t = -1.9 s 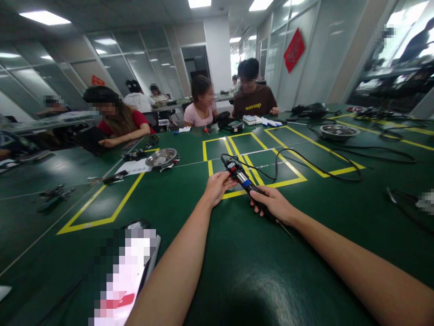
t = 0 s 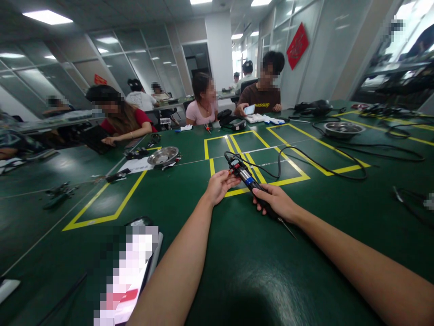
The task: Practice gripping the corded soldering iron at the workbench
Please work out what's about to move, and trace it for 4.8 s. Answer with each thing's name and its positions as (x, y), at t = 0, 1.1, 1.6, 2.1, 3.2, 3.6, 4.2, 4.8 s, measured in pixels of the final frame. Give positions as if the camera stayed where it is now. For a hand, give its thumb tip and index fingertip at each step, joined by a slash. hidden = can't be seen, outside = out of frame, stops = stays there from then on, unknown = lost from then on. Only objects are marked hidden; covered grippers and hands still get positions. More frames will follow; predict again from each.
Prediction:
black corded soldering iron with blue band: (255, 188) (254, 189) (255, 188) (253, 187) (318, 167) (316, 170) (258, 186) (255, 187)
right hand: (251, 190)/(254, 196) (252, 190)/(254, 196) (254, 189)/(252, 193) (254, 203)/(245, 197) (316, 162)/(321, 159) (315, 163)/(320, 159) (259, 197)/(260, 175) (251, 195)/(254, 184)

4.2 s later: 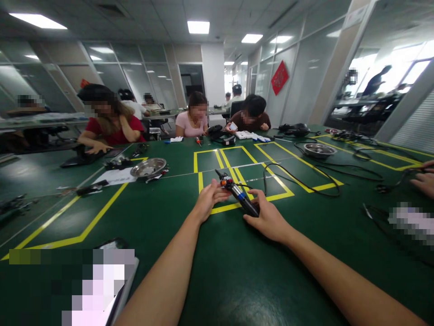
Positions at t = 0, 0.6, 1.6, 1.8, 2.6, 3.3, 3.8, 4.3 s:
black corded soldering iron with blue band: (247, 204) (244, 204) (245, 203) (245, 204) (247, 205) (248, 203) (298, 181) (304, 189)
left hand: (218, 180)/(226, 185) (224, 186)/(226, 187) (223, 187)/(223, 190) (224, 187)/(224, 190) (224, 186)/(226, 189) (227, 185)/(229, 184) (225, 188)/(222, 182) (224, 189)/(223, 184)
right hand: (248, 215)/(249, 192) (241, 213)/(243, 201) (240, 212)/(241, 206) (239, 212)/(241, 206) (242, 212)/(242, 208) (248, 221)/(240, 212) (290, 178)/(290, 174) (296, 181)/(299, 179)

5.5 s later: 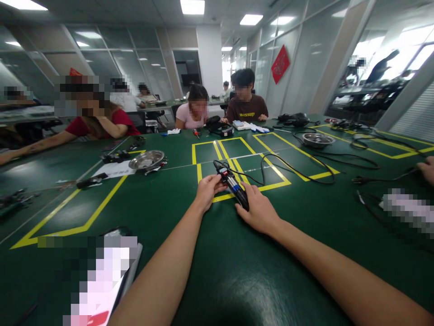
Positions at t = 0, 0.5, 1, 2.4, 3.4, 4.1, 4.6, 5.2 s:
right hand: (237, 204)/(241, 183) (239, 203)/(238, 191) (238, 203)/(237, 191) (247, 195)/(240, 181) (239, 216)/(224, 199) (240, 209)/(225, 206) (239, 208)/(226, 209) (238, 211)/(227, 214)

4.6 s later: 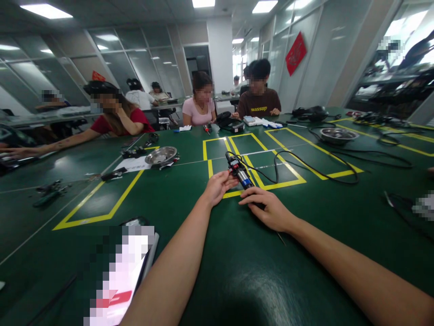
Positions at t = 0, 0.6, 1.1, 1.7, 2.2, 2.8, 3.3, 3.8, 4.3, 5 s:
black corded soldering iron with blue band: (250, 189) (248, 192) (248, 189) (248, 189) (247, 188) (247, 188) (283, 166) (325, 170) (285, 163) (248, 190)
right hand: (251, 204)/(239, 204) (250, 206)/(239, 209) (253, 202)/(243, 193) (252, 207)/(236, 194) (252, 203)/(238, 191) (251, 201)/(239, 190) (279, 170)/(281, 157) (325, 165)/(329, 162) (283, 173)/(280, 166) (251, 200)/(247, 181)

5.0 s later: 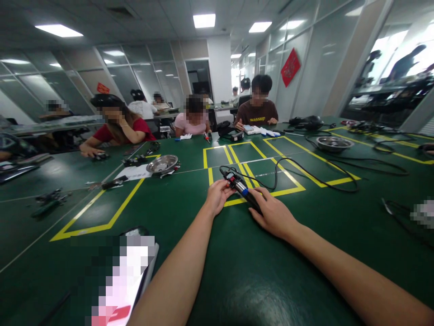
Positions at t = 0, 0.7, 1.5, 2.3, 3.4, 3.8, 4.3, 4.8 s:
black corded soldering iron with blue band: (249, 198) (256, 197) (257, 199) (256, 198) (256, 199) (257, 201) (257, 199) (258, 197)
left hand: (229, 180)/(227, 179) (234, 180)/(233, 180) (236, 183)/(234, 180) (236, 180)/(233, 183) (232, 176)/(237, 180) stops
right hand: (253, 208)/(248, 189) (254, 207)/(253, 199) (256, 196)/(253, 202) (255, 197)/(252, 197) (256, 200)/(252, 198) (257, 199)/(253, 198) (257, 198)/(253, 198) (258, 195)/(253, 195)

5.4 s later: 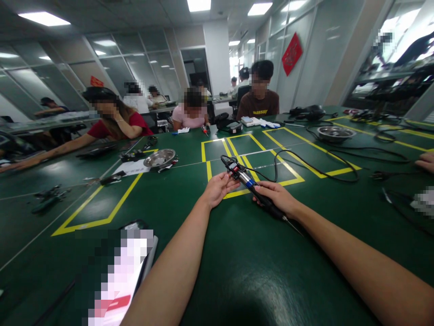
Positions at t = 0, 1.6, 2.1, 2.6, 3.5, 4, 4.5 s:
black corded soldering iron with blue band: (256, 189) (258, 179) (312, 174) (312, 171) (248, 191) stops
left hand: (232, 175)/(235, 173) (231, 173)/(232, 169) (230, 174)/(233, 171) (230, 174)/(233, 172) (228, 172)/(230, 171) (230, 176)/(232, 173) (225, 172)/(225, 170)
right hand: (255, 188)/(251, 188) (260, 193)/(250, 182) (309, 165)/(316, 161) (301, 171)/(309, 160) (250, 201)/(246, 182) (252, 197)/(255, 191) (251, 203)/(256, 183)

